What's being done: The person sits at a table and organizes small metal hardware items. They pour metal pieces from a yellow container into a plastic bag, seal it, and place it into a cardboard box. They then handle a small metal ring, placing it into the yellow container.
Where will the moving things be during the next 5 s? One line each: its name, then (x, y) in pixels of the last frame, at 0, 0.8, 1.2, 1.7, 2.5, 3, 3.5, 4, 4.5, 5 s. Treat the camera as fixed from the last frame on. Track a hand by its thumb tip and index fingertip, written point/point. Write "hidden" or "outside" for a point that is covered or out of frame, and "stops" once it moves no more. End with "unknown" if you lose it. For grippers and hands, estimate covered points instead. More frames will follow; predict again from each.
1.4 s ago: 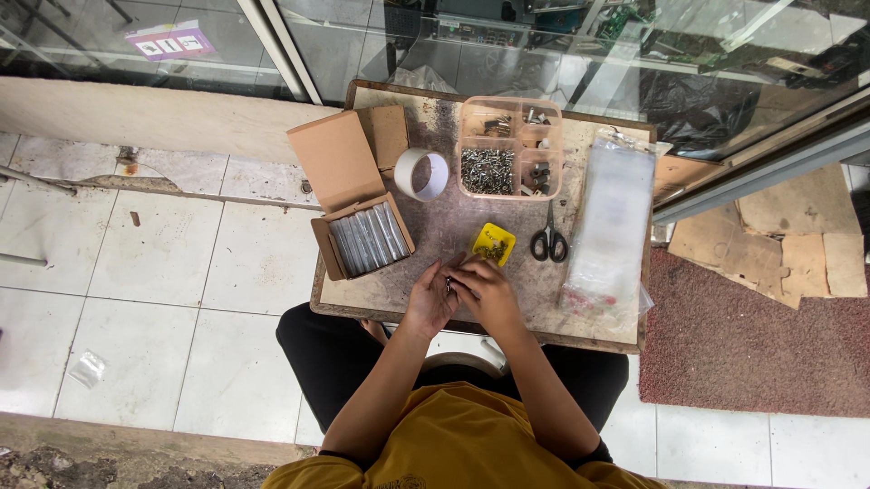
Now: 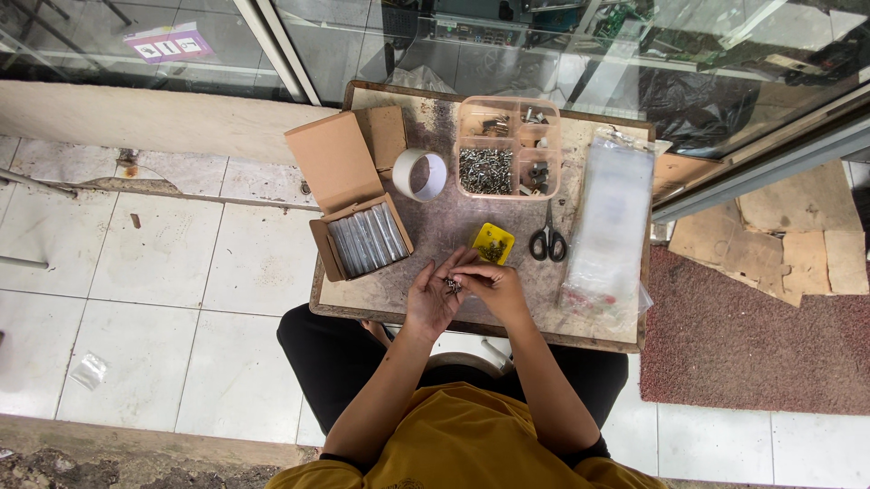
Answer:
left hand: (430, 262)/(462, 248) (423, 264)/(455, 247) (418, 260)/(451, 241) (416, 262)/(449, 240) (417, 263)/(449, 239) (414, 261)/(448, 238) (412, 260)/(446, 237) (413, 261)/(449, 240) (432, 270)/(447, 244) (420, 265)/(454, 244)
right hand: (456, 279)/(454, 272) (498, 240)/(492, 234) (465, 276)/(460, 267) (450, 283)/(448, 277) (453, 284)/(450, 279) (489, 250)/(487, 243) (449, 281)/(447, 272) (490, 244)/(491, 240) (446, 282)/(448, 279) (464, 273)/(468, 269)

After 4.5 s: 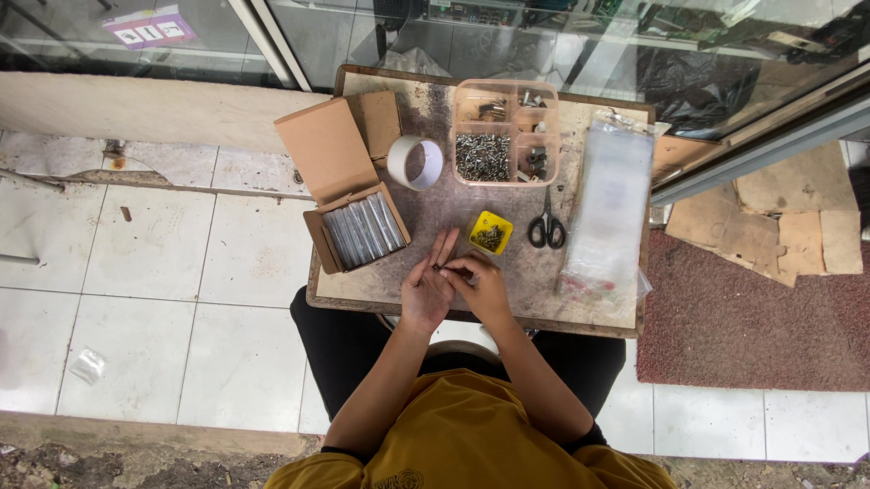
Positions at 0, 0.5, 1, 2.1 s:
left hand: (428, 259)/(443, 232) (416, 254)/(450, 232) (429, 250)/(458, 231) (400, 256)/(432, 232)
right hand: (443, 271)/(445, 268) (461, 261)/(465, 257) (449, 271)/(447, 265) (479, 173)/(474, 165)

